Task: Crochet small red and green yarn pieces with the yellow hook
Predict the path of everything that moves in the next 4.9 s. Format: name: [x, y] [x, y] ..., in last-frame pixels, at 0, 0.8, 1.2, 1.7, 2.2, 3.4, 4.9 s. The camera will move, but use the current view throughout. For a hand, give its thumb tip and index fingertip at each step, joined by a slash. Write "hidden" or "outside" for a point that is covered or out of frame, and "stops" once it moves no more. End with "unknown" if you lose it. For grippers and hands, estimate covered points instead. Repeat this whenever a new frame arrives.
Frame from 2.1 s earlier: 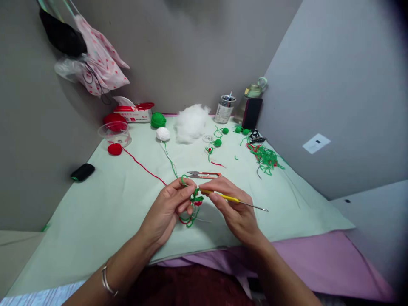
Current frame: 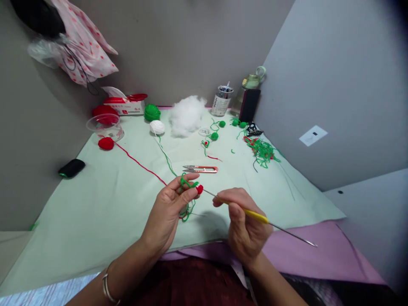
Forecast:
yellow-handled crochet hook: [246, 212] [237, 209] [238, 214] [238, 201] [241, 203] hidden [254, 194]
small red, white and green crochet piece: [198, 189] [207, 189] [206, 192] [207, 196] [208, 194] [224, 203] [225, 193]
left hand: [201, 184]/[197, 173] [200, 180]/[198, 169] [204, 181]/[200, 170] [206, 188]/[202, 171] [205, 188]/[198, 170] [195, 182]/[201, 171] [218, 200]/[214, 191]
right hand: [229, 203]/[217, 198] [217, 198]/[210, 191] [218, 201]/[211, 194] [224, 196]/[216, 192] [226, 197]/[218, 193] [228, 185]/[224, 201] [247, 189]/[236, 189]

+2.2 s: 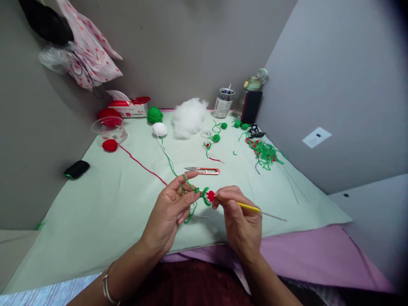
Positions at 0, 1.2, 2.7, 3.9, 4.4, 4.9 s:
yellow-handled crochet hook: [242, 205] hidden [255, 197] [257, 194] [250, 198] [244, 203]
small red, white and green crochet piece: [209, 196] [225, 205] [226, 195] [214, 201] [216, 198] [218, 193]
left hand: [206, 190]/[200, 172] [196, 184]/[202, 173] [219, 203]/[215, 193] [219, 204]/[220, 189] [222, 201]/[219, 198] [203, 188]/[194, 188]
right hand: [227, 199]/[219, 195] [229, 187]/[225, 203] [248, 192]/[236, 191] [248, 191]/[238, 196] [231, 191]/[225, 189] [218, 195]/[220, 194]

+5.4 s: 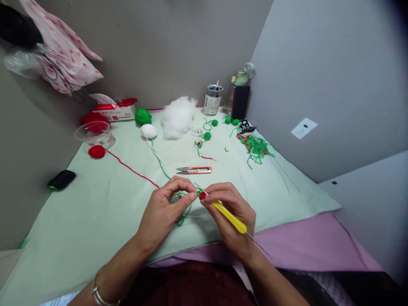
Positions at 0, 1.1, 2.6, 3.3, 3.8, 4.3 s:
yellow-handled crochet hook: [228, 215] [235, 206] [229, 205] [231, 201] [234, 203] [233, 215]
small red, white and green crochet piece: [202, 196] [203, 205] [202, 204] [207, 205] [213, 211] [201, 203]
left hand: [199, 192]/[196, 197] [208, 198]/[200, 191] [200, 196]/[194, 185] [192, 189]/[190, 185] [180, 178]/[182, 179] [205, 208]/[195, 202]
right hand: [204, 201]/[202, 202] [208, 195]/[206, 195] [203, 203]/[206, 201] [209, 201]/[213, 201] [215, 207]/[219, 205] [206, 204]/[207, 202]

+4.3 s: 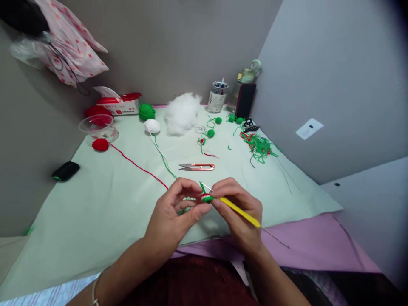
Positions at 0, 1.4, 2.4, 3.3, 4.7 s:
yellow-handled crochet hook: [238, 210] [226, 214] [235, 207] [244, 207] [236, 217]
left hand: [210, 202]/[200, 196] [203, 195]/[196, 189] [208, 193]/[200, 193] [180, 171]/[181, 171] [206, 195]/[203, 174]

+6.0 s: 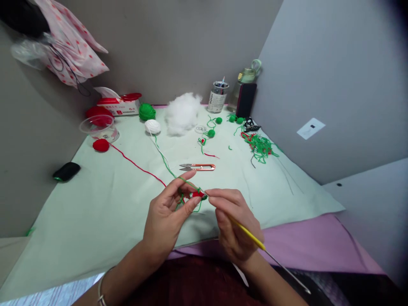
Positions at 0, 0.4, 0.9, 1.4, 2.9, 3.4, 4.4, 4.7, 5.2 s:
yellow-handled crochet hook: [242, 228] [240, 233] [238, 248] [247, 212] [224, 232] [237, 228] [243, 232] [245, 233] [246, 211]
left hand: [203, 195]/[197, 173] [203, 195]/[199, 176] [193, 195]/[192, 175] [193, 197]/[199, 180] [207, 200]/[201, 177] [200, 196]/[200, 173] [205, 196]/[206, 181] [204, 197]/[206, 181] [203, 200]/[209, 188]
right hand: [218, 210]/[206, 200] [213, 211]/[203, 204] [211, 224]/[200, 212] [219, 202]/[208, 201] [210, 211]/[200, 200] [217, 214]/[204, 207] [221, 218]/[211, 213] [222, 218]/[212, 212] [223, 205]/[218, 204]

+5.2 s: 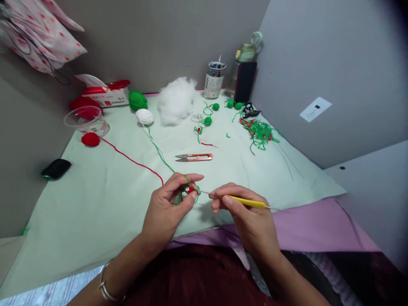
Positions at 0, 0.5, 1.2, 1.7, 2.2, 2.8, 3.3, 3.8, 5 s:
yellow-handled crochet hook: [244, 201] [251, 201] [248, 213] [241, 225] [230, 239] [236, 249] [240, 247] [225, 238] [251, 237]
small red, white and green crochet piece: [192, 191] [196, 192] [192, 192] [194, 193] [198, 195] [198, 191] [199, 193] [202, 199] [191, 191]
left hand: [198, 192]/[204, 179] [203, 191]/[202, 177] [201, 193]/[200, 180] [204, 192]/[202, 176] [207, 196]/[199, 168] [198, 193]/[193, 171] [199, 195]/[196, 176] [209, 198]/[207, 174] [195, 192]/[191, 170]
right hand: [220, 196]/[214, 195] [228, 196]/[223, 194] [220, 204]/[213, 204] [217, 205]/[206, 203] [216, 213]/[203, 205] [216, 226]/[203, 216] [217, 223]/[203, 213] [206, 210]/[193, 211] [223, 213]/[211, 210]

